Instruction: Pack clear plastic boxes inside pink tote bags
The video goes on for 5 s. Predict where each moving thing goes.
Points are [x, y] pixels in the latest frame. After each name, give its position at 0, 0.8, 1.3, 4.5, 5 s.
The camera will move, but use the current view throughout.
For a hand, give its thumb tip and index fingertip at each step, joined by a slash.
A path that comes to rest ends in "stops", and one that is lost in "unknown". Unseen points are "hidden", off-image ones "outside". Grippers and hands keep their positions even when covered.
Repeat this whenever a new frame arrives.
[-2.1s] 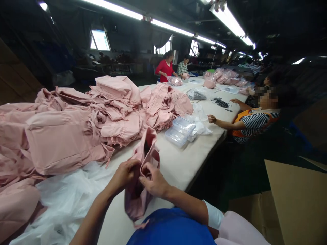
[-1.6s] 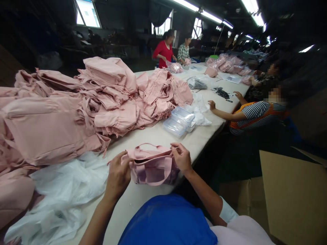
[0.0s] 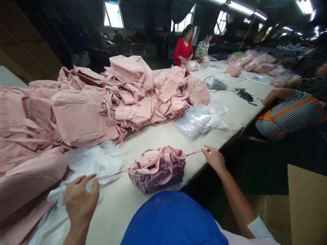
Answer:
pink tote bag: [157, 170] [154, 171] [151, 175] [222, 81] [236, 100]
right hand: [201, 148]/[202, 148] [148, 157]/[150, 160] [154, 160]/[158, 163] [241, 20]/[234, 31] unknown

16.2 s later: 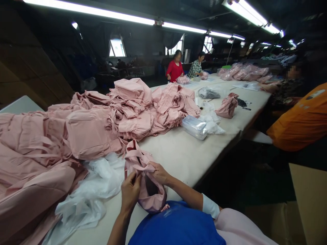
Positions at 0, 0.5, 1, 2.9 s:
pink tote bag: [144, 178] [147, 176] [153, 173] [142, 194]
left hand: [142, 174]/[142, 175] [144, 171]/[145, 174] [149, 166]/[148, 170] [101, 216]/[108, 203]
right hand: [147, 172]/[147, 172] [147, 171]/[150, 173] [156, 163]/[156, 165] [180, 165]/[177, 168]

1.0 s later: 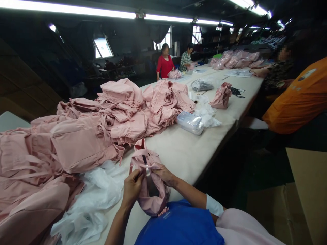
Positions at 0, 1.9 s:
pink tote bag: [149, 180] [139, 204]
left hand: [144, 173]/[144, 177] [95, 236]/[104, 218]
right hand: [150, 170]/[152, 170] [176, 167]/[174, 171]

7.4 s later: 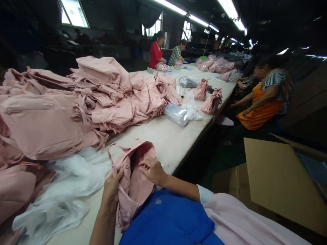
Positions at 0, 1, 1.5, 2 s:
pink tote bag: [133, 180] [128, 173] [119, 184] hidden
right hand: [140, 166]/[139, 165] [163, 198]/[166, 187] [88, 180]/[84, 176] [74, 169]/[77, 168]

